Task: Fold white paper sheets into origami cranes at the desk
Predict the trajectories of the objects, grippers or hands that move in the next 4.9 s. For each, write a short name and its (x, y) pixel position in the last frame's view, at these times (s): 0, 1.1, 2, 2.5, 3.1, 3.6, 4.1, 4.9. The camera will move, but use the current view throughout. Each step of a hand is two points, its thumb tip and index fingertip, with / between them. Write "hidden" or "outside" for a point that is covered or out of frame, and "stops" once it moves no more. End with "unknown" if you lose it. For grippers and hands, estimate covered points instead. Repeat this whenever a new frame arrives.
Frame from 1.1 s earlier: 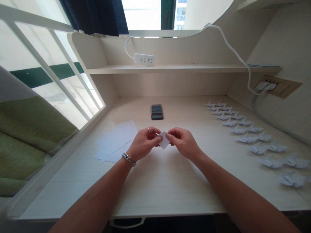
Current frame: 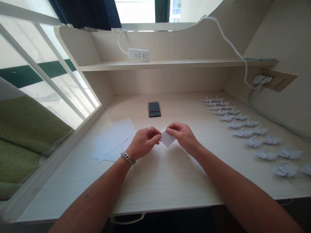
folded white paper: (168, 138) (163, 141) (164, 136) (170, 137) (162, 131) (163, 135) (162, 136) (162, 140)
left hand: (161, 136)/(162, 139) (163, 136)/(162, 138) (162, 133)/(160, 135) (159, 136)/(159, 138) (159, 129)/(157, 131) (163, 135)/(160, 137) (163, 134)/(161, 135) (164, 137)/(161, 135)
right hand: (166, 130)/(167, 133) (165, 134)/(164, 136) (166, 129)/(166, 132) (169, 128)/(170, 132) (163, 134)/(165, 133) (164, 134)/(163, 133) (162, 138)/(164, 136) (161, 136)/(161, 135)

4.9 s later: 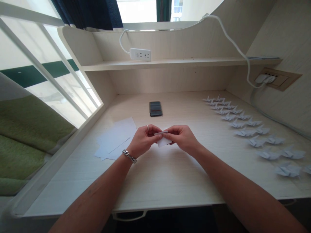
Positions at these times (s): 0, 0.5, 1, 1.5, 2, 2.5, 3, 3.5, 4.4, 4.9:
left hand: (165, 137)/(162, 134) (162, 136)/(161, 134) (163, 138)/(162, 137) (162, 137)/(162, 136) (159, 136)/(161, 135) (159, 136)/(161, 135) (160, 138)/(161, 138) (159, 138)/(161, 137) (159, 136)/(161, 135) (161, 130)/(159, 128)

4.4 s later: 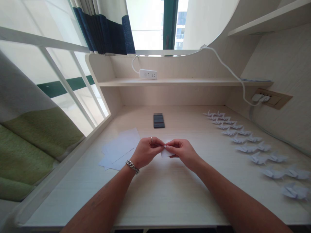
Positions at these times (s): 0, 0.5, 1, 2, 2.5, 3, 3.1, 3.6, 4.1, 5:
left hand: (164, 148)/(166, 147) (165, 142)/(164, 140) (167, 144)/(164, 142) (166, 145)/(165, 140) (168, 144)/(165, 139) (167, 143)/(164, 137) (167, 143)/(163, 138) (166, 140)/(164, 135) (168, 144)/(164, 139) (167, 143)/(165, 139)

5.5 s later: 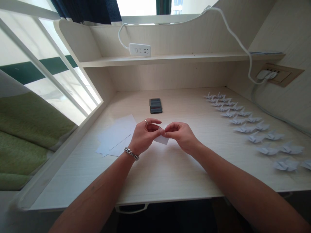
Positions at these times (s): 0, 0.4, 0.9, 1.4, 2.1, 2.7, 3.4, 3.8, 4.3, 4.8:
left hand: (166, 131)/(161, 124) (160, 123)/(159, 120) (163, 130)/(159, 125) (161, 122)/(159, 121) (164, 126)/(160, 130) (161, 124)/(158, 128) (164, 128)/(159, 132) (155, 120)/(153, 125) (161, 127)/(158, 130) (163, 129)/(161, 132)
right hand: (163, 134)/(166, 131) (162, 134)/(166, 131) (160, 134)/(161, 136) stops

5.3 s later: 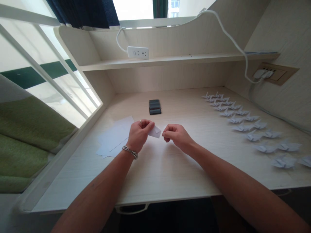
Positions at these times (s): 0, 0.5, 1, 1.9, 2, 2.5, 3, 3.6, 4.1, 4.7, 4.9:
folded white paper: (155, 132) (162, 132) (166, 138) (169, 133) (167, 133) (163, 136) (157, 133) (158, 131) (161, 131) stops
left hand: (154, 122)/(151, 125) (160, 127)/(159, 130) (158, 137)/(159, 141) (157, 133)/(156, 136) (160, 133)/(159, 133) (162, 129)/(161, 132) (157, 124)/(155, 127) (160, 125)/(156, 125) (165, 135)/(161, 127) (164, 131)/(159, 128) (165, 133)/(161, 131)
right hand: (163, 135)/(165, 137) (164, 128)/(164, 131) (167, 131)/(168, 134) (169, 127)/(170, 130) (168, 126)/(169, 129) (164, 131)/(163, 133) (165, 135)/(165, 136) (163, 131)/(165, 136) (164, 128)/(165, 128) (164, 131)/(166, 131) (163, 132)/(164, 132)

